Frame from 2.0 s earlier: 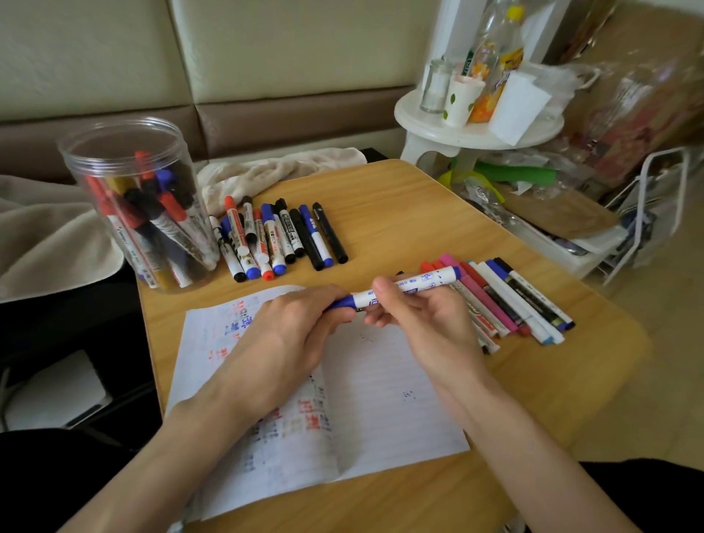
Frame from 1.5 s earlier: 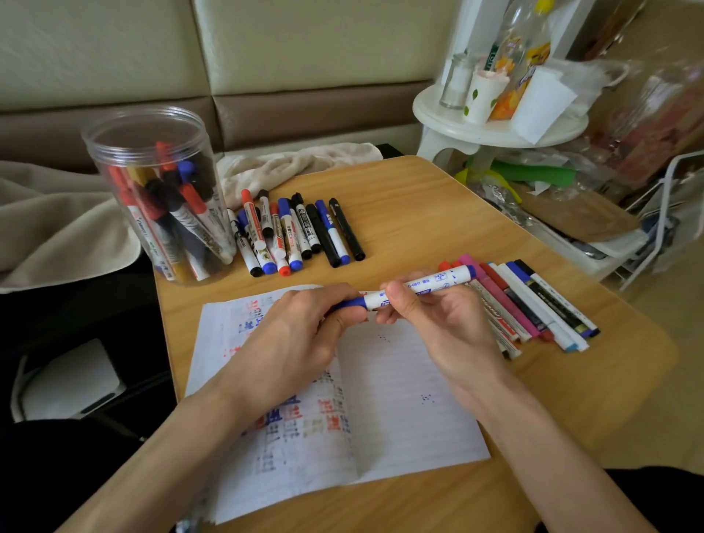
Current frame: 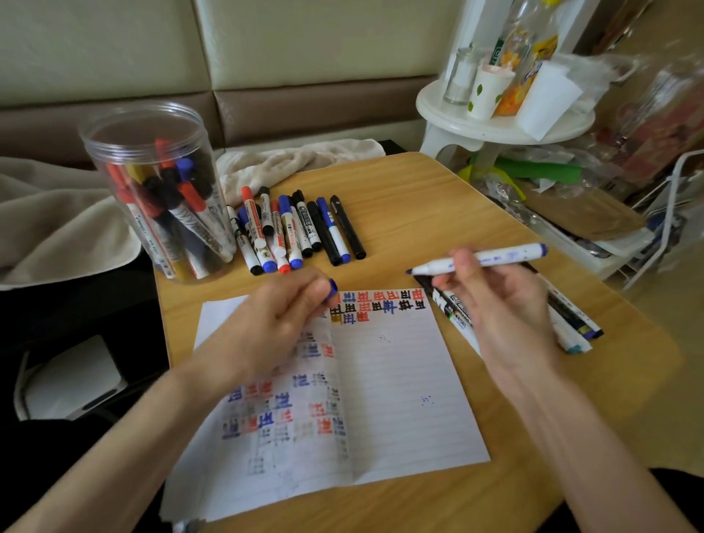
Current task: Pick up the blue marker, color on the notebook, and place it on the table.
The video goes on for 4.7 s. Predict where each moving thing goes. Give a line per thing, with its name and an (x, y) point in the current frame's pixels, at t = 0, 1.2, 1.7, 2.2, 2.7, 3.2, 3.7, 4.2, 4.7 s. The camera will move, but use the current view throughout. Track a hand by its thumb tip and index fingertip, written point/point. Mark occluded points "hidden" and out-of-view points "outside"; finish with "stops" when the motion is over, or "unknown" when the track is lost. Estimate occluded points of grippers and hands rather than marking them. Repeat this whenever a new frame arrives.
white marker with blue print: (480, 259) (427, 284) (428, 284) (425, 284) (424, 286) (432, 283) stops
blue marker cap: (331, 288) (342, 329) stops
left hand: (328, 284)/(332, 312) (353, 336)/(356, 327) stops
right hand: (463, 254)/(449, 254) (392, 293)/(392, 295) (391, 295)/(392, 295) (389, 297)/(389, 301) (388, 298)/(388, 302) (397, 294)/(397, 294) (392, 295)/(390, 296) stops

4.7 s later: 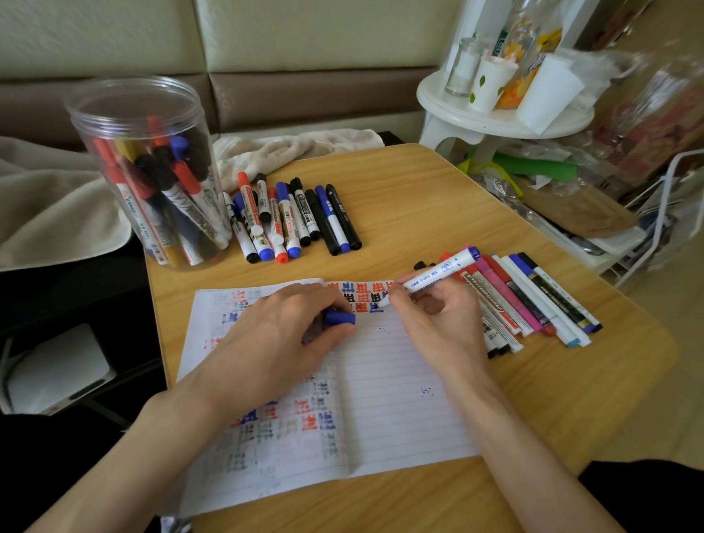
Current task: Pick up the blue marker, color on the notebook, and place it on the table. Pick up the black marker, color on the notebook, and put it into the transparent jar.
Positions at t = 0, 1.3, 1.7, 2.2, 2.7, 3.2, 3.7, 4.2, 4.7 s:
white marker with blue print: (431, 275) (443, 274) (423, 283) (396, 298) (395, 298) (472, 273) (495, 273) (507, 293) (507, 293)
blue marker cap: (339, 318) (341, 290) (357, 292) (341, 288) (339, 283) (430, 247) (471, 252) stops
left hand: (352, 323)/(354, 313) (345, 301)/(348, 278) (365, 300)/(362, 284) (343, 291)/(352, 282) (335, 284)/(351, 278) (376, 290)/(384, 256) (348, 279)/(366, 261) (320, 273)/(336, 255) (293, 268)/(310, 248)
right hand: (392, 285)/(394, 288) (410, 271)/(404, 274) (394, 291)/(389, 284) (403, 307)/(396, 287) (397, 305)/(394, 282) (462, 279)/(468, 278) (493, 277)/(506, 275) (402, 257)/(417, 242) (351, 229)/(358, 223)

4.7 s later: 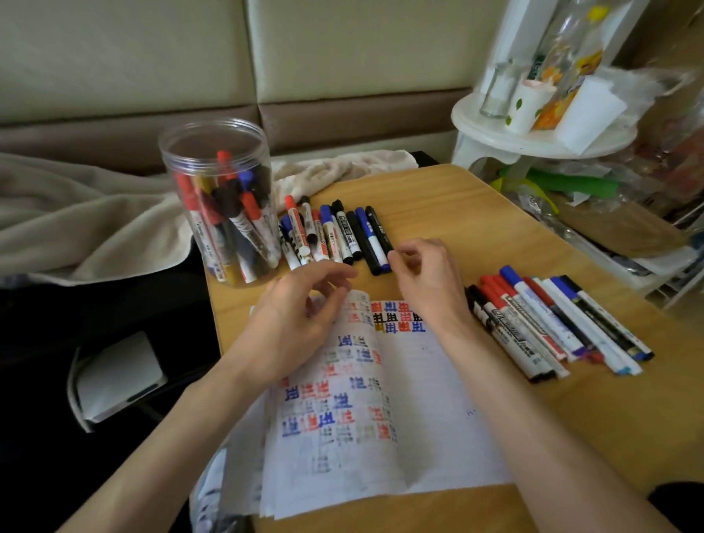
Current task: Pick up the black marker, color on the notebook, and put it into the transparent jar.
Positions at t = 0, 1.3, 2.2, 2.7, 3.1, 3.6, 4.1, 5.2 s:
black marker: (380, 231) (461, 299) (485, 299) stops
black marker cap: (372, 215) (402, 307) (380, 322) stops
left hand: (343, 289)/(358, 271) (431, 313)/(428, 321) (414, 331)/(413, 326) (413, 325)/(409, 319) (412, 325)/(409, 319) (413, 326)/(409, 320) (409, 325)/(406, 319) (408, 325)/(404, 324)
right hand: (392, 251)/(398, 244) (465, 297)/(453, 315) (462, 303)/(460, 309) (452, 309)/(456, 303) stops

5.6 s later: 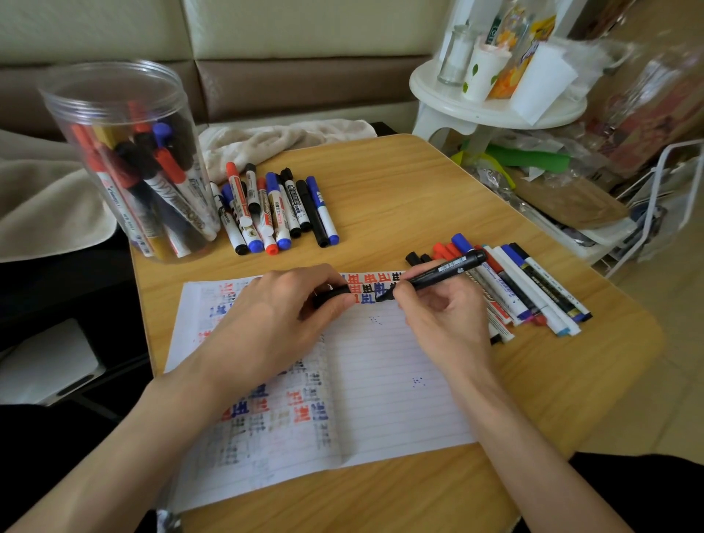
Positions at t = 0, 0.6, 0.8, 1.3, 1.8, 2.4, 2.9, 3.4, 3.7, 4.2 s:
black marker: (435, 275) (437, 274) (440, 273) (440, 273) (436, 269) (387, 275) (372, 277) (360, 278) (331, 221) outside
black marker cap: (332, 292) (332, 293) (332, 293) (335, 287) (341, 292) (329, 277) (318, 268) (310, 264) (288, 191) outside
left hand: (353, 294)/(352, 292) (352, 294)/(351, 292) (352, 295)/(351, 291) (342, 298)/(352, 275) (347, 303)/(353, 281) (340, 282)/(346, 269) (325, 272)/(333, 257) (329, 269)/(334, 259) (305, 205)/(304, 184) outside
right hand: (397, 285)/(397, 280) (399, 283)/(400, 281) (403, 282)/(403, 278) (400, 284)/(401, 282) (400, 281)/(401, 273) (405, 266)/(400, 252) (390, 288)/(385, 267) (383, 292)/(377, 270) (348, 265)/(363, 216) (259, 256)/(279, 200)

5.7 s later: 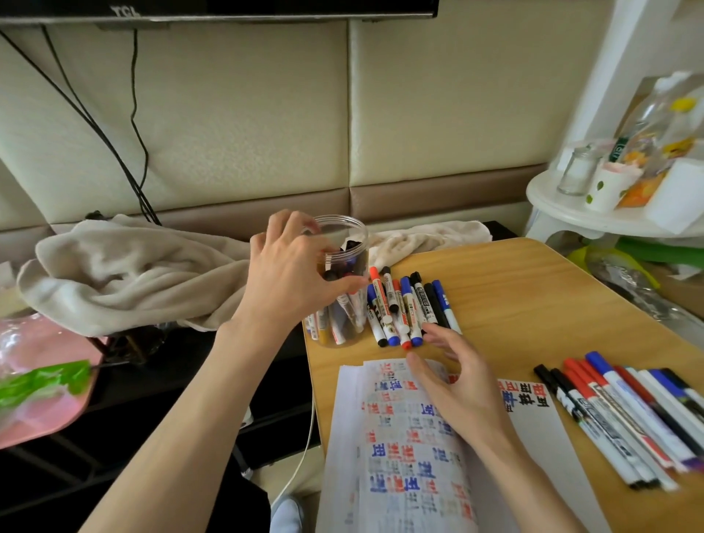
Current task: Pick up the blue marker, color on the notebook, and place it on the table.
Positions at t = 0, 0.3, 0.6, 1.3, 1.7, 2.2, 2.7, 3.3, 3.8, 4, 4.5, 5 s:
blue and white marker with green band: (447, 308) (447, 308) (447, 308) (518, 339) (570, 392) (595, 397) (613, 391) (589, 391) (582, 391) (583, 390) (580, 392) (570, 391)
slim blue marker cap: (439, 289) (439, 289) (439, 289) (477, 334) (500, 385) (513, 397) (474, 400) (470, 408) (462, 415) stops
left hand: (369, 281)/(337, 247) (405, 282)/(402, 263) (452, 375)/(461, 357) (465, 365)/(470, 341) (529, 397)/(531, 390) (524, 402)/(511, 423) (495, 409)/(484, 407) (488, 413)/(476, 414) (481, 423)/(475, 417) (481, 423)/(473, 418) (483, 422)/(475, 413) (483, 423)/(476, 414)
right hand: (407, 356)/(422, 322) (448, 339)/(455, 317) (459, 331)/(466, 319) (557, 346)/(565, 340) (568, 380)/(561, 382) (570, 389)/(557, 390) (572, 386)/(566, 387) (545, 391)/(545, 392) (538, 392)/(541, 391) (538, 393)/(540, 391) (538, 395)/(539, 394) (525, 398)/(531, 396)

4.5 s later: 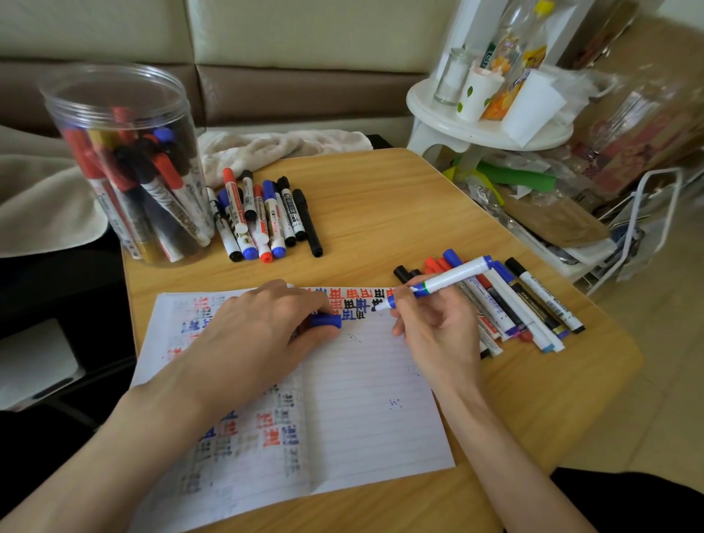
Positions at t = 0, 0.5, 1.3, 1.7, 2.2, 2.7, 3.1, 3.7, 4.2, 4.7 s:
blue and white marker with green band: (435, 284) (426, 284) (432, 284) (431, 282) (428, 283) (428, 285) (429, 284) (436, 282) (433, 282) (398, 298)
slim blue marker cap: (324, 321) (324, 322) (324, 322) (324, 322) (323, 323) (323, 322) (323, 323) (324, 323) (336, 306) (331, 301)
left hand: (339, 324)/(336, 317) (340, 326)/(337, 318) (340, 326)/(337, 319) (339, 327)/(336, 320) (339, 327)/(336, 319) (340, 327)/(339, 316) (340, 328)/(338, 317) (340, 328)/(338, 318) (350, 308)/(344, 300) (343, 305)/(339, 300)
right hand: (398, 291)/(400, 291) (387, 296)/(392, 293) (392, 292)/(398, 290) (391, 293)/(398, 292) (388, 293)/(392, 289) (388, 296)/(392, 294) (389, 292)/(395, 290) (393, 291)/(399, 291) (393, 287)/(393, 284) (373, 301)/(366, 290)

